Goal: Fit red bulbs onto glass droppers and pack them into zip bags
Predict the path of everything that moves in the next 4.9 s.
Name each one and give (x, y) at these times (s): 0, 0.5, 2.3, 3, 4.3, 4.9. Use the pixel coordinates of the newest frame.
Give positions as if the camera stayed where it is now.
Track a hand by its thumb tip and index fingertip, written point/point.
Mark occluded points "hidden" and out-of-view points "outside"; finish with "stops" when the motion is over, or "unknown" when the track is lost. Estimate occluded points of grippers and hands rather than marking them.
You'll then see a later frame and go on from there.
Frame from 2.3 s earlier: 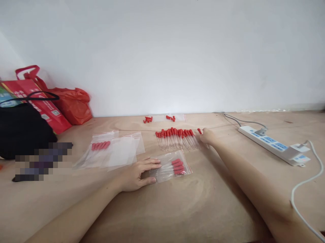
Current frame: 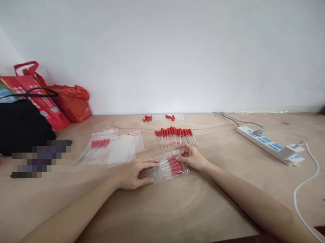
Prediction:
clear zip bag: (168, 166) (154, 190) (98, 146) (98, 153) stops
clear zip bag: hidden hidden hidden (155, 176) (168, 170) (168, 169)
glass dropper with red bulb: (194, 138) (194, 138) (194, 138) (194, 138) (191, 150) (179, 164)
left hand: (153, 182)/(161, 166) (159, 171)/(159, 155) (102, 118)/(96, 124) (157, 185)/(165, 170) (168, 181)/(173, 166) (163, 180)/(169, 163)
right hand: (175, 158)/(178, 149) (161, 168)/(158, 161) (175, 155)/(173, 155) (183, 145)/(181, 144) (190, 147)/(195, 141) (184, 164)/(186, 160)

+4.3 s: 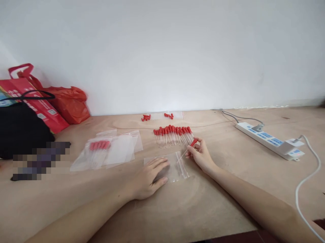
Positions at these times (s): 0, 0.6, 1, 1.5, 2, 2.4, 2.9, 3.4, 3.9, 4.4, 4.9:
clear zip bag: (167, 169) (166, 168) (165, 167) (166, 166) (169, 163) (169, 163) (170, 162) (171, 165) stops
glass dropper with red bulb: (189, 148) (177, 162) (172, 165) (174, 163) (176, 162) (175, 162) (174, 163) (172, 169) stops
glass dropper with red bulb: hidden hidden hidden hidden hidden hidden hidden (192, 136) (192, 136) (194, 132) (196, 144)
left hand: (166, 179)/(171, 165) (161, 179)/(168, 162) (162, 177)/(170, 162) (162, 177)/(168, 161) (160, 178)/(165, 164) (160, 178)/(165, 164) (159, 178)/(164, 167) (159, 178)/(159, 175) (155, 176)/(165, 171) stops
right hand: (188, 145)/(193, 139) (182, 162)/(184, 159) (178, 162)/(181, 160) (180, 164)/(182, 158) (184, 163)/(180, 156) (185, 162)/(185, 156) (184, 157)/(182, 154) (185, 161)/(187, 162) (189, 132)/(191, 133) (191, 127)/(194, 129) (195, 140)/(201, 135)

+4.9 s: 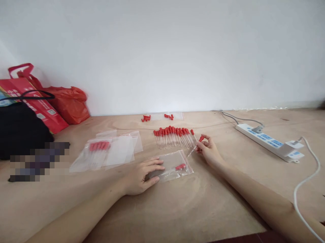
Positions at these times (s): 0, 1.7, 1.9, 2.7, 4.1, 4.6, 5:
glass dropper with red bulb: (197, 145) (170, 169) stops
glass dropper with red bulb: (194, 137) (195, 137) (193, 140) (180, 156) (170, 166) stops
glass dropper with red bulb: hidden hidden hidden hidden (190, 138) (192, 142) (194, 146)
left hand: (157, 179)/(166, 170) (158, 180)/(166, 169) (158, 180)/(166, 169) (158, 180)/(165, 161) (158, 179)/(156, 176) (159, 182)/(162, 172) (160, 179)/(165, 168)
right hand: (196, 141)/(201, 136) (192, 135)/(195, 133) unknown

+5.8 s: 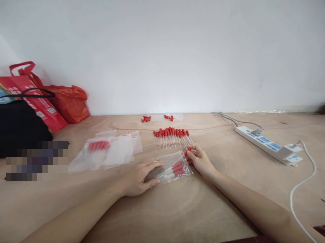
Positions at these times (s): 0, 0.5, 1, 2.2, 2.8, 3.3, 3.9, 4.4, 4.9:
clear zip bag: (171, 167) (169, 167) (171, 168) (171, 168) (170, 167) (170, 168) (168, 168) (156, 185) (120, 144)
glass dropper with red bulb: (183, 155) (171, 164) (169, 166) (169, 166) hidden hidden hidden hidden hidden
glass dropper with red bulb: (190, 138) (190, 138) (190, 138) (194, 148) (181, 155) (173, 161) (167, 163) hidden hidden
left hand: (159, 181)/(164, 165) (158, 181)/(165, 165) (158, 181)/(166, 168) (159, 181)/(166, 169) (159, 181)/(165, 162) (158, 180)/(164, 162) (158, 181)/(164, 164) (160, 171)/(159, 166) (117, 137)/(115, 137)
right hand: (185, 152)/(188, 149) (178, 160)/(178, 162) (192, 140)/(192, 139) (195, 144)/(201, 141) (184, 151)/(189, 150) (176, 157)/(176, 156) (178, 159)/(181, 159) (167, 163)/(166, 164) (177, 156)/(177, 157)

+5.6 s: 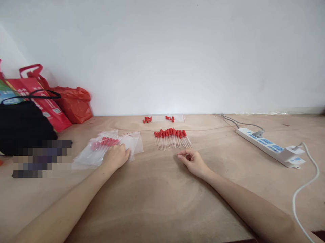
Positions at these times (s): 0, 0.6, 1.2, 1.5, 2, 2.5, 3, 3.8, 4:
clear zip bag: (125, 148) (159, 162) (165, 168) (165, 169) (169, 169) stops
glass dropper with red bulb: (187, 138) (187, 138) (186, 139) (192, 136) (193, 150) (176, 163) (170, 170) stops
glass dropper with red bulb: hidden hidden hidden hidden hidden (187, 139) (187, 139) (196, 138) (198, 145)
left hand: (130, 149)/(124, 153) (156, 168)/(157, 167) (163, 181)/(168, 173) (161, 184)/(169, 177) (158, 179)/(167, 167) (160, 177)/(165, 164) (161, 177)/(165, 164) (158, 179)/(165, 168) (159, 178)/(165, 170)
right hand: (178, 157)/(177, 157) (189, 140)/(192, 141) (186, 137)/(188, 143) (189, 138)/(190, 140) (189, 148)/(197, 140) (183, 163)/(183, 161) (185, 153)/(183, 155) (193, 136)/(194, 132) (198, 140)/(204, 133)

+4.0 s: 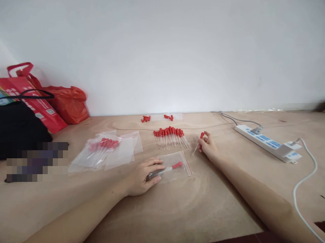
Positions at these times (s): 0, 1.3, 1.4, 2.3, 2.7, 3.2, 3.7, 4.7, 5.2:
glass dropper with red bulb: (198, 143) (171, 168) stops
glass dropper with red bulb: hidden (185, 138) (185, 138) (185, 134) (196, 144) (195, 147) (180, 158) (169, 165) (169, 165)
glass dropper with red bulb: hidden hidden hidden hidden (184, 139) (184, 139) (184, 139) (184, 138) (198, 143)
left hand: (159, 178)/(165, 169) (160, 178)/(166, 166) (160, 178)/(166, 166) (161, 179)/(167, 167) (160, 179)/(167, 169) (160, 178)/(167, 163) (161, 178)/(167, 162) (161, 178)/(167, 164) (160, 178)/(166, 166)
right hand: (198, 138)/(203, 131) (182, 155)/(184, 161) (186, 147)/(186, 149) (183, 133)/(185, 137) (192, 144)/(200, 134) (196, 143)/(201, 142) (183, 155)/(187, 155) (182, 137)/(185, 134) (197, 140)/(203, 132)

